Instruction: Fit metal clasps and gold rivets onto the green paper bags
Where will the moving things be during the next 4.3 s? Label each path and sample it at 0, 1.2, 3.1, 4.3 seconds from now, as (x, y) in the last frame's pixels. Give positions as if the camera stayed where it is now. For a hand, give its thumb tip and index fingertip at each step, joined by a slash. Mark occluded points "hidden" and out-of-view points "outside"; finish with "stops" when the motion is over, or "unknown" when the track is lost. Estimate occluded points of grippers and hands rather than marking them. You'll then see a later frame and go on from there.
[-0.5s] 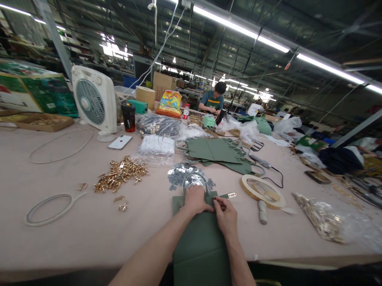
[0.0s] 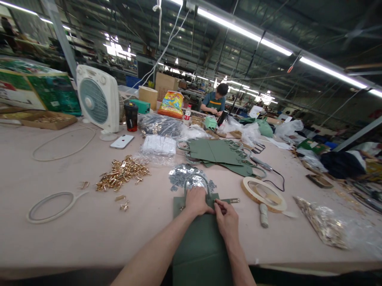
green bag panel with handle and beige backing: (201, 248) (208, 255) hidden (211, 255)
left hand: (215, 211)/(205, 195) (198, 204)/(203, 198) unknown
right hand: (217, 204)/(216, 201) (225, 204)/(227, 197) unknown

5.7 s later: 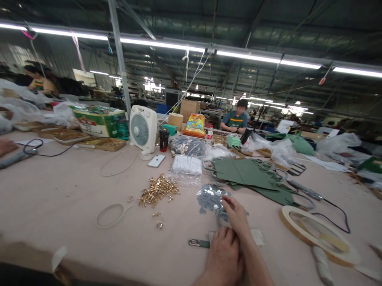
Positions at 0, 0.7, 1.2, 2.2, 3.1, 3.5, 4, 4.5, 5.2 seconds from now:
green bag panel with handle and beige backing: (239, 272) (241, 267) outside outside outside outside outside outside outside
small silver backing plate: hidden (222, 203) (254, 213) (239, 236) (239, 237) (240, 239) (241, 246) (242, 242) (240, 241)
left hand: (245, 255)/(244, 240) (241, 250)/(240, 239) (248, 258)/(241, 233) (249, 257)/(242, 234) (242, 232)/(236, 235) (243, 231)/(236, 235) (244, 232)/(237, 235) (244, 232)/(237, 236) (240, 229)/(236, 234)
right hand: (224, 201)/(222, 198) (218, 203)/(219, 203) (254, 211)/(251, 209) (243, 239)/(240, 239) (244, 240)/(243, 243) (247, 242)/(243, 245) (255, 253)/(244, 249) (249, 243)/(244, 245) (246, 242)/(242, 243)

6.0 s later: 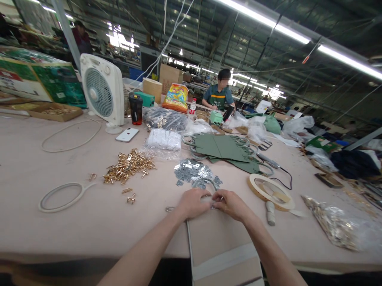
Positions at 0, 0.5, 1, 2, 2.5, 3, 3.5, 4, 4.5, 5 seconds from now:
green bag panel with handle and beige backing: (220, 245) (217, 246) (213, 238) (209, 231) (224, 243) (222, 246) (221, 241) stops
small silver backing plate: hidden hidden hidden (197, 176) (245, 197) (236, 199) (231, 198) stops
left hand: (210, 203)/(211, 198) (210, 208)/(214, 196) (208, 206)/(212, 198) (203, 200)/(211, 198) (209, 199)/(212, 193) (231, 215)/(229, 204) (234, 204)/(229, 200) (234, 206)/(229, 200) (231, 205)/(228, 202) (231, 204)/(228, 203)
right hand: (216, 205)/(214, 203) (216, 206)/(214, 206) (216, 180)/(213, 179) (194, 178)/(196, 178) (247, 195)/(244, 193) (240, 201)/(236, 198) (236, 196)/(233, 195) (240, 198)/(236, 197) stops

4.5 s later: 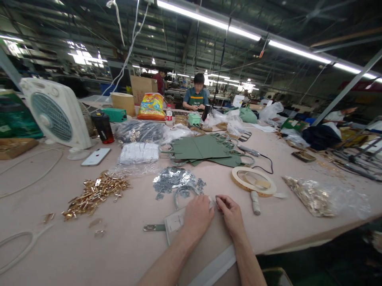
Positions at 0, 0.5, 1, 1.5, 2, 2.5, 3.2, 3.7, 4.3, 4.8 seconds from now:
green bag panel with handle and beige backing: (205, 248) (206, 249) (206, 250) (205, 250) (204, 250) (204, 251) (204, 252) (200, 259) (197, 251) (197, 250)
small silver backing plate: (215, 199) (214, 200) (213, 201) (211, 203) (208, 205) (208, 205) (209, 204) (207, 208) stops
left hand: (212, 208)/(209, 205) (211, 206)/(209, 206) (212, 206)/(209, 206) (214, 210)/(208, 204) (211, 211)/(208, 205) (211, 211)/(208, 204) (212, 214)/(209, 204) (179, 237)/(176, 220) (172, 237)/(172, 231) (169, 233)/(171, 233)
right hand: (218, 199)/(216, 198) (216, 201)/(214, 200) (216, 201)/(214, 199) (213, 203)/(211, 203) (210, 204)/(209, 205) (210, 204)/(208, 205) (212, 203)/(210, 202) (215, 201)/(213, 202) (213, 204)/(213, 203) (213, 204)/(212, 203)

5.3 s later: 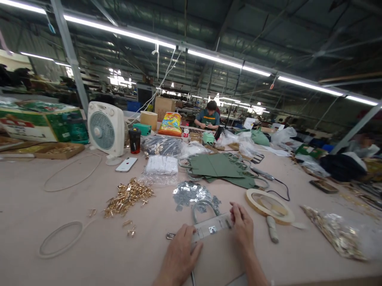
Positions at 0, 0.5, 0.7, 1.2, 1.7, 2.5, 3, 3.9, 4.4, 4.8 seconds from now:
green bag panel with handle and beige backing: (220, 264) (216, 249) (216, 249) (216, 253) (215, 273) (217, 281) (218, 279) (219, 281) (220, 279) (222, 277)
small silver backing plate: hidden hidden hidden (211, 198) (218, 188) (197, 232) (197, 230) (195, 234) (194, 235) (195, 237)
right hand: (235, 207)/(231, 204) (212, 197)/(211, 198) (212, 198)/(211, 199) (212, 199)/(211, 198) (218, 189)/(216, 187) (199, 230)/(197, 233) (199, 230)/(197, 234) (198, 234)/(196, 237) (199, 237)/(196, 235) (200, 238)/(196, 234)

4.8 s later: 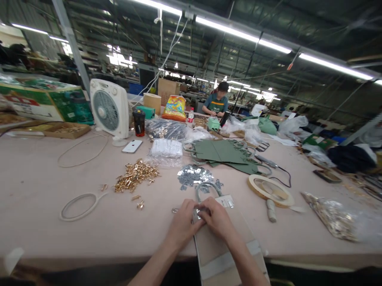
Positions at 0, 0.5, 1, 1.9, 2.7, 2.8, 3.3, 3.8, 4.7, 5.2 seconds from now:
green bag panel with handle and beige backing: (222, 245) (229, 241) (226, 236) stops
tape-wrapped hand tool: (271, 210) (271, 210) (271, 210) (258, 202) (243, 206) (242, 205) (236, 197) (241, 198) (235, 198) (236, 199)
left hand: (203, 218)/(201, 209) (214, 221)/(221, 211) (236, 222)/(237, 206) (238, 220)/(234, 206) (236, 219)/(233, 206) (236, 219)/(233, 206) (236, 217)/(230, 199) (238, 219)/(228, 199) stops
right hand: (203, 213)/(199, 209) (256, 209)/(248, 208) (256, 210)/(250, 206) (265, 198)/(261, 193) (257, 195)/(250, 200) (255, 194)/(248, 200) (235, 181)/(232, 191) (251, 185)/(245, 190) (235, 180)/(233, 188) (240, 184)/(238, 193)

